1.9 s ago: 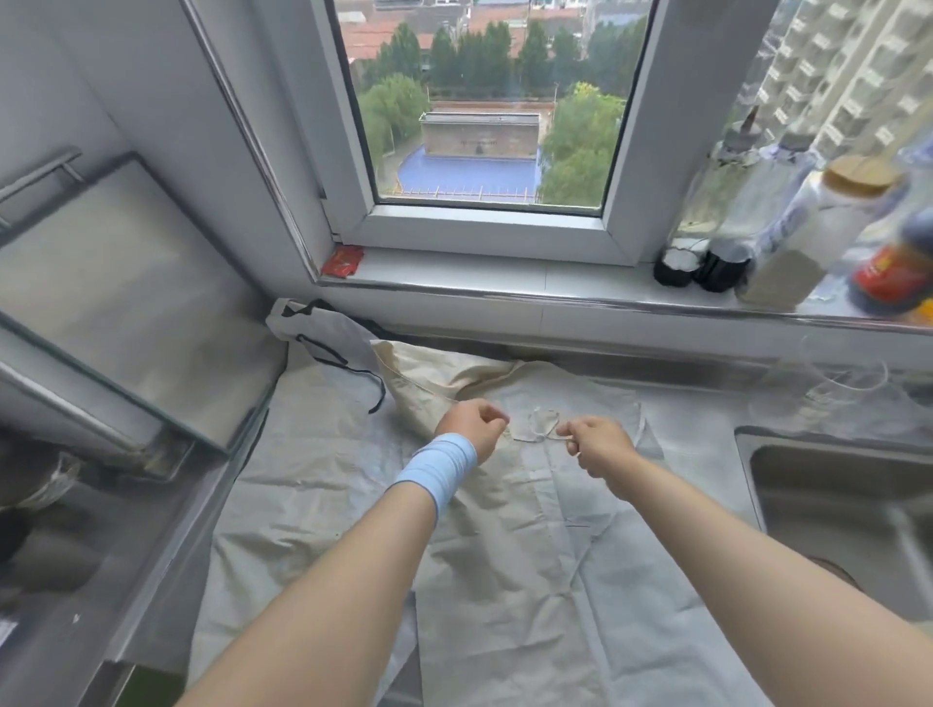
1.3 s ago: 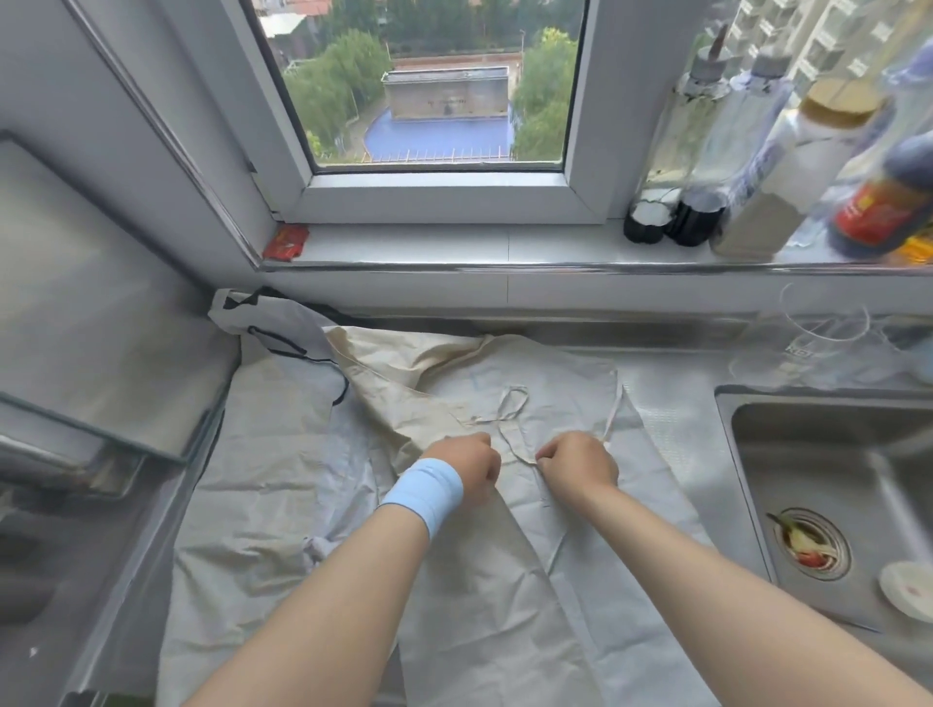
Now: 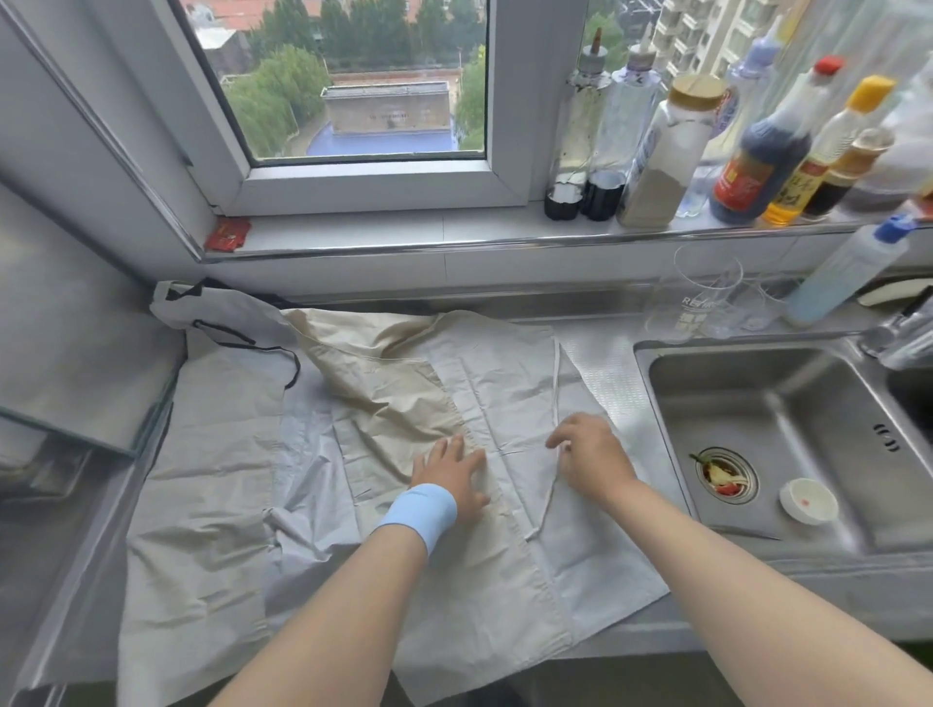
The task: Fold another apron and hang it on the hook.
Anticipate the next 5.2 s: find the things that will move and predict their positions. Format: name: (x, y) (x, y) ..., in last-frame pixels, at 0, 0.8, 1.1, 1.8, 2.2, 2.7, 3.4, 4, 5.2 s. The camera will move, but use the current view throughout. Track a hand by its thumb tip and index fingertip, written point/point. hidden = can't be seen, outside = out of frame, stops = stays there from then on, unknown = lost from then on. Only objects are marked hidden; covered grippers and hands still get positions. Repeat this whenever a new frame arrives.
beige apron with cooking print and cream straps: (488, 488) (470, 506) (430, 517) (408, 506) (410, 452) (398, 419) (390, 397) (385, 374) (404, 406)
left hand: (484, 493)/(482, 447) (504, 472)/(504, 465) (419, 479)/(412, 502) (355, 477)/(357, 487) (337, 351)/(354, 342) (355, 339)/(341, 307) (310, 263)/(316, 261) (338, 297)/(334, 301) (335, 383)/(320, 377)
right hand: (570, 451)/(547, 446) (522, 478)/(544, 473) (420, 544)/(413, 559) (440, 469)/(424, 464) (391, 351)/(379, 352) (358, 297)/(360, 303) (364, 297)/(360, 288) (361, 230)/(357, 237) (345, 343)/(366, 350)

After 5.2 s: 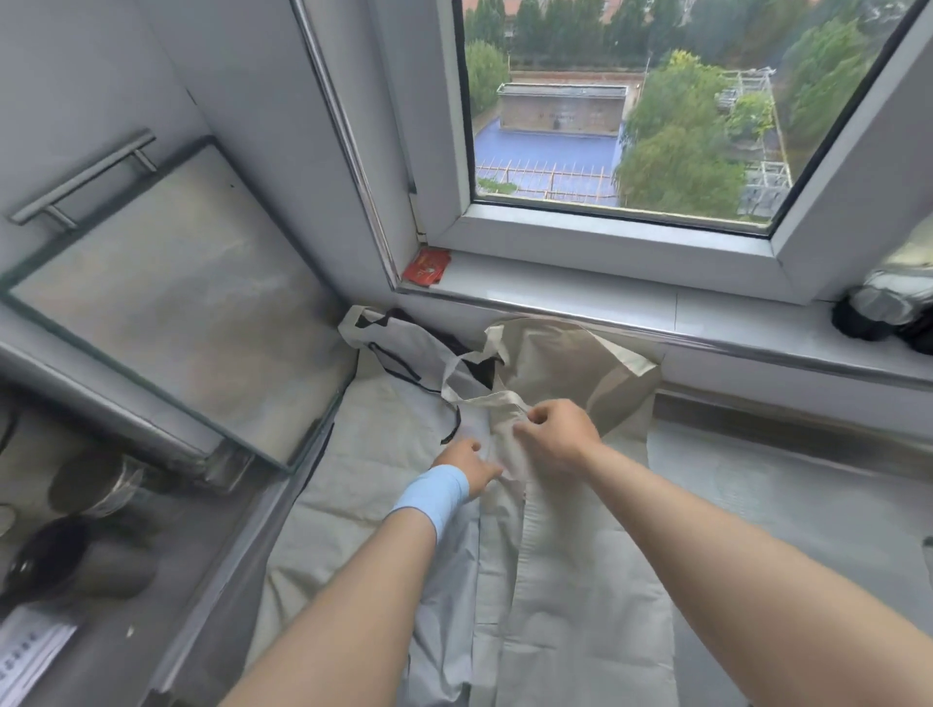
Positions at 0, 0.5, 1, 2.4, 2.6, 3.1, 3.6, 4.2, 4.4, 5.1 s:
beige apron with cooking print and cream straps: (571, 525) (565, 538) (565, 597) outside (598, 651) (594, 603) (590, 596) (577, 573) (577, 578) outside
left hand: (498, 470)/(479, 450) (504, 464)/(500, 451) (515, 625)/(527, 567) outside (547, 677)/(561, 646) (539, 649)/(561, 586) (536, 529)/(553, 502) (527, 604)/(526, 543) (538, 644)/(523, 575) outside
right hand: (519, 427)/(540, 441) (561, 459)/(549, 438) (586, 628)/(576, 559) outside (654, 631)/(654, 583) (678, 661)/(638, 581) (654, 577)/(651, 552) (597, 647)/(601, 591) outside/(574, 643) outside

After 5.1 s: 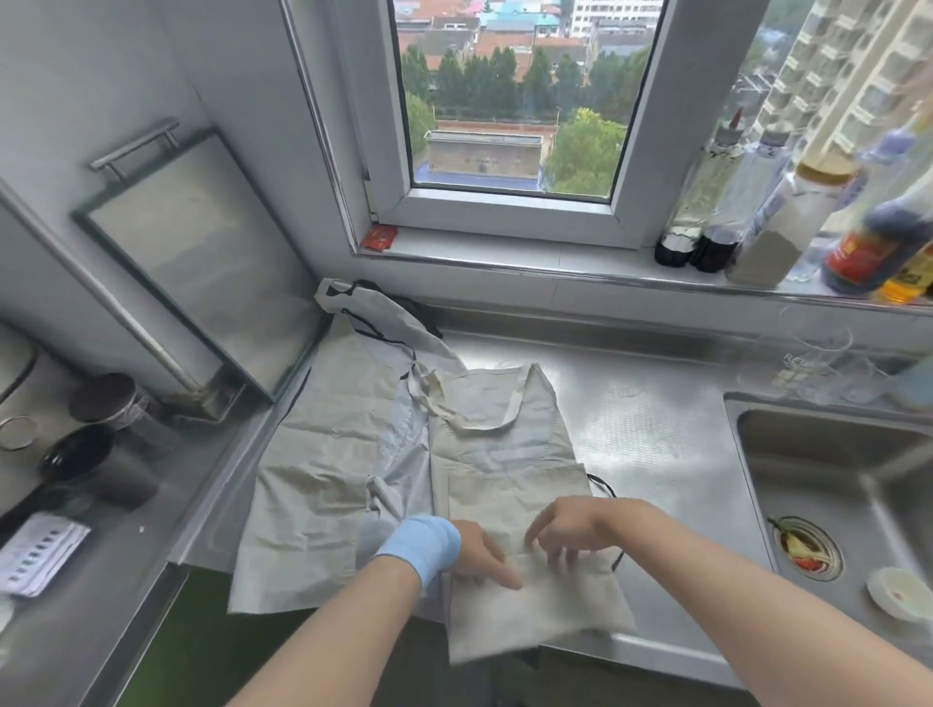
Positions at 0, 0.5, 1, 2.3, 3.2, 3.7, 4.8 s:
beige apron with cooking print and cream straps: (513, 503) (512, 498) (505, 450) (510, 485) (508, 494) (506, 487) (501, 445)
left hand: (521, 587)/(506, 573) (455, 421)/(465, 400) (427, 357)/(424, 366) (456, 471)/(450, 467) (500, 577)/(502, 534) (491, 582)/(496, 591) (454, 406)/(447, 380)
right hand: (546, 547)/(533, 551) (508, 443)/(496, 397) (511, 319)/(507, 325) (549, 458)/(546, 457) (552, 643)/(536, 556) (597, 601)/(579, 596) (537, 398)/(540, 399)

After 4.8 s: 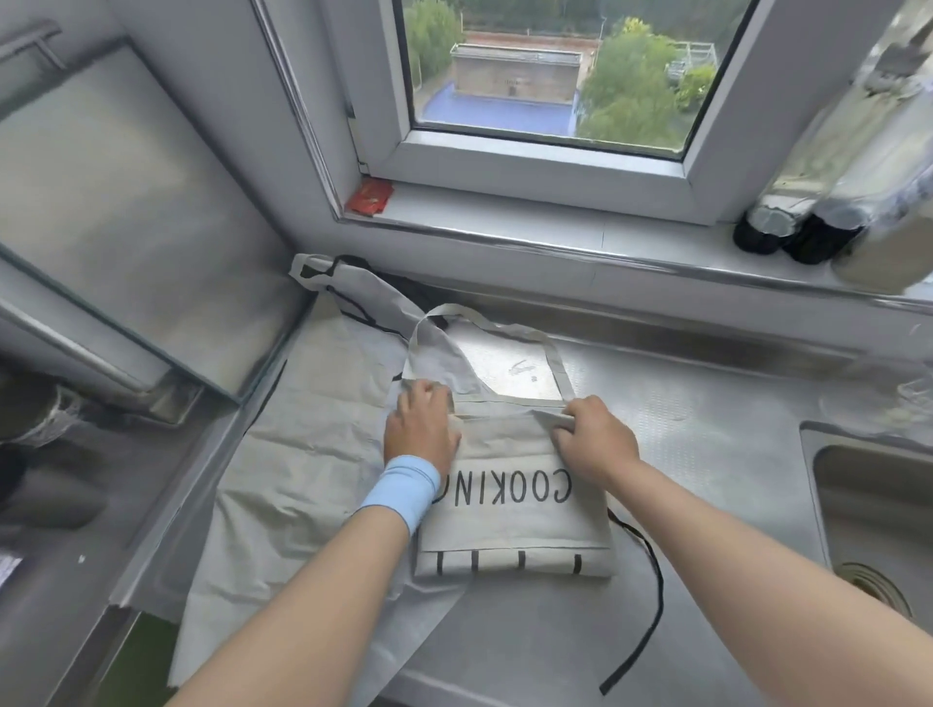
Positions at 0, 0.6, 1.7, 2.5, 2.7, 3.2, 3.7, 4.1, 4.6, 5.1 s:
left hand: (454, 428)/(447, 394) (509, 477)/(494, 420) (462, 525)/(472, 517) (515, 486)/(528, 446) (520, 484)/(525, 441) (467, 486)/(478, 462) (470, 493)/(470, 472) (466, 457)/(462, 442) (489, 490)/(505, 461) (489, 493)/(485, 469)
right hand: (559, 423)/(563, 422) (572, 418)/(579, 395) (542, 520)/(563, 535) (579, 459)/(571, 455) (561, 478)/(541, 438) (543, 485)/(530, 449) (553, 501)/(558, 489) (576, 461)/(557, 442) (542, 476)/(534, 432) (540, 474)/(553, 479)

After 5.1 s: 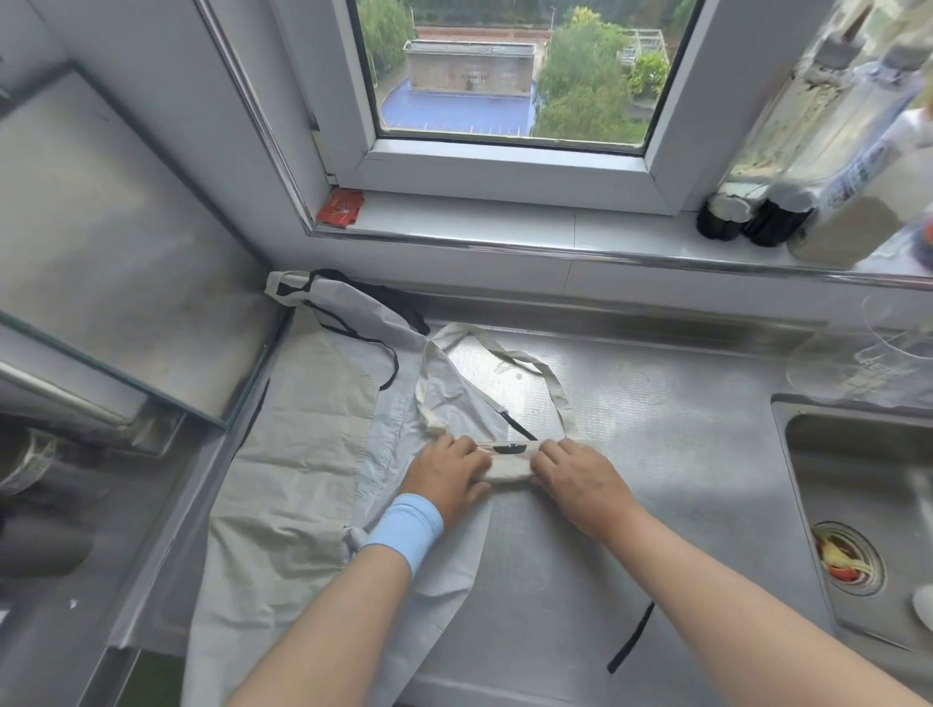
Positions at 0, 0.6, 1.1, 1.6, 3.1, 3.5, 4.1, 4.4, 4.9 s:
beige apron with cooking print and cream straps: (506, 464) (508, 455) (515, 449) (512, 449) (291, 599) outside outside outside hidden
left hand: (486, 493)/(481, 470) (480, 443)/(486, 435) (504, 479)/(520, 431) (500, 472)/(517, 437) outside outside/(254, 666) outside/(149, 705) unknown
right hand: (534, 470)/(547, 473) (529, 437)/(549, 432) (539, 430)/(539, 392) (553, 465)/(549, 460) (404, 522)/(342, 476) outside unknown

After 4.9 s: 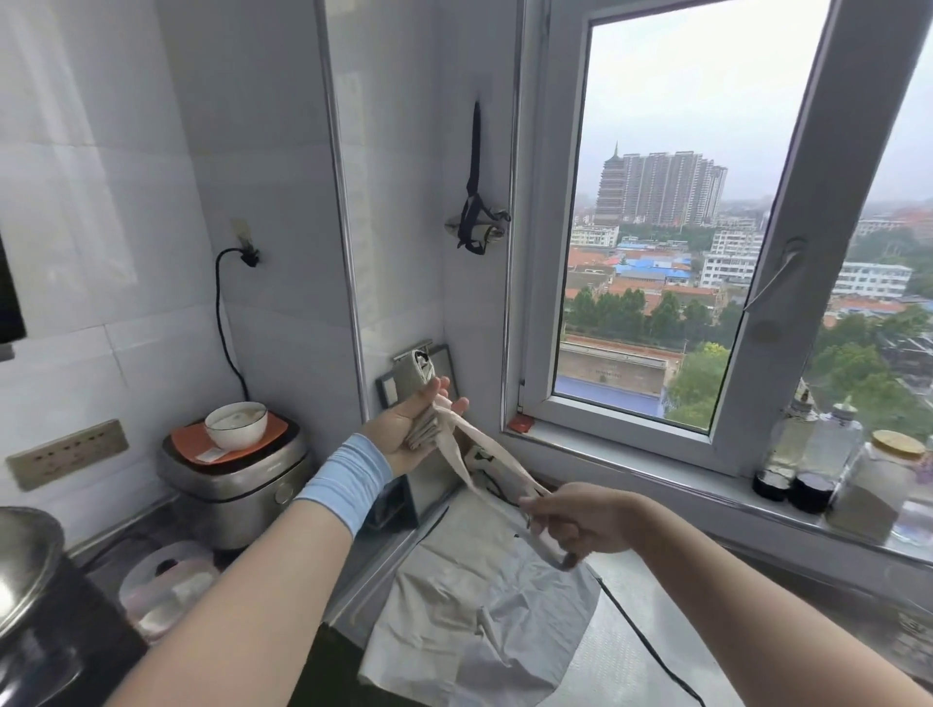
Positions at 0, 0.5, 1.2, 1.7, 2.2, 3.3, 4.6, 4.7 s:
beige apron with cooking print and cream straps: (427, 408) (511, 542) (478, 462) (534, 527) (547, 531) (566, 658) (563, 669) (560, 674)
left hand: (446, 383)/(455, 390) (518, 585)/(507, 574) (491, 496)/(492, 465) (520, 554)/(529, 528) (554, 551)/(548, 546) (546, 673)/(561, 668) (555, 653)/(557, 653) (558, 657)/(557, 655)
right hand: (520, 502)/(534, 527) (533, 443)/(547, 449) (514, 507)/(506, 504) (538, 504)/(534, 503) (538, 540)/(547, 539) (586, 667)/(574, 637) (560, 668)/(562, 666) (561, 664)/(563, 665)

